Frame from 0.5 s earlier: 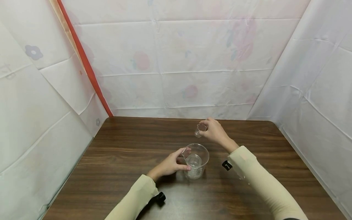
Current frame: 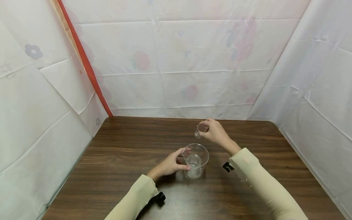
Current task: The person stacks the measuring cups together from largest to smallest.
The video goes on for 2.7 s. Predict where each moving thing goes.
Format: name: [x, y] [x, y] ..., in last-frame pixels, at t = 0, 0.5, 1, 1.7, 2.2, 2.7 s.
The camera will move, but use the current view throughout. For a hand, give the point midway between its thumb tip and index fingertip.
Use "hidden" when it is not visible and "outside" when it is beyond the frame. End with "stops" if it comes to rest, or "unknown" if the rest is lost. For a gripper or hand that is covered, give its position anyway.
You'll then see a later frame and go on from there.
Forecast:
small clear glass measuring cup: [200, 131] [199, 132] [198, 134] [195, 141] [196, 149] hidden
right hand: [195, 129] [194, 131] [193, 132] [191, 141] [190, 148] unknown

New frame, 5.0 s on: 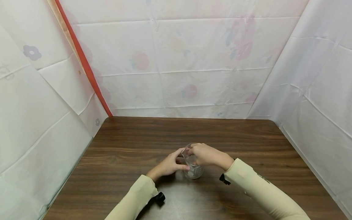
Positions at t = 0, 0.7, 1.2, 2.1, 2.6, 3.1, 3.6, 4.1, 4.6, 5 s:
right hand: [186, 162] [185, 162] [185, 162] [184, 161] [182, 160] [182, 158] [182, 156] [183, 153] [185, 147] [190, 147]

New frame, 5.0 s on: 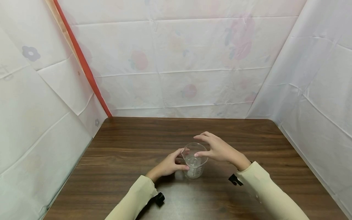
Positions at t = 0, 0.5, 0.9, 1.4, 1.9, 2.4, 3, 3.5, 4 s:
right hand: [189, 147] [195, 151] [198, 155] [197, 158] [194, 159] stops

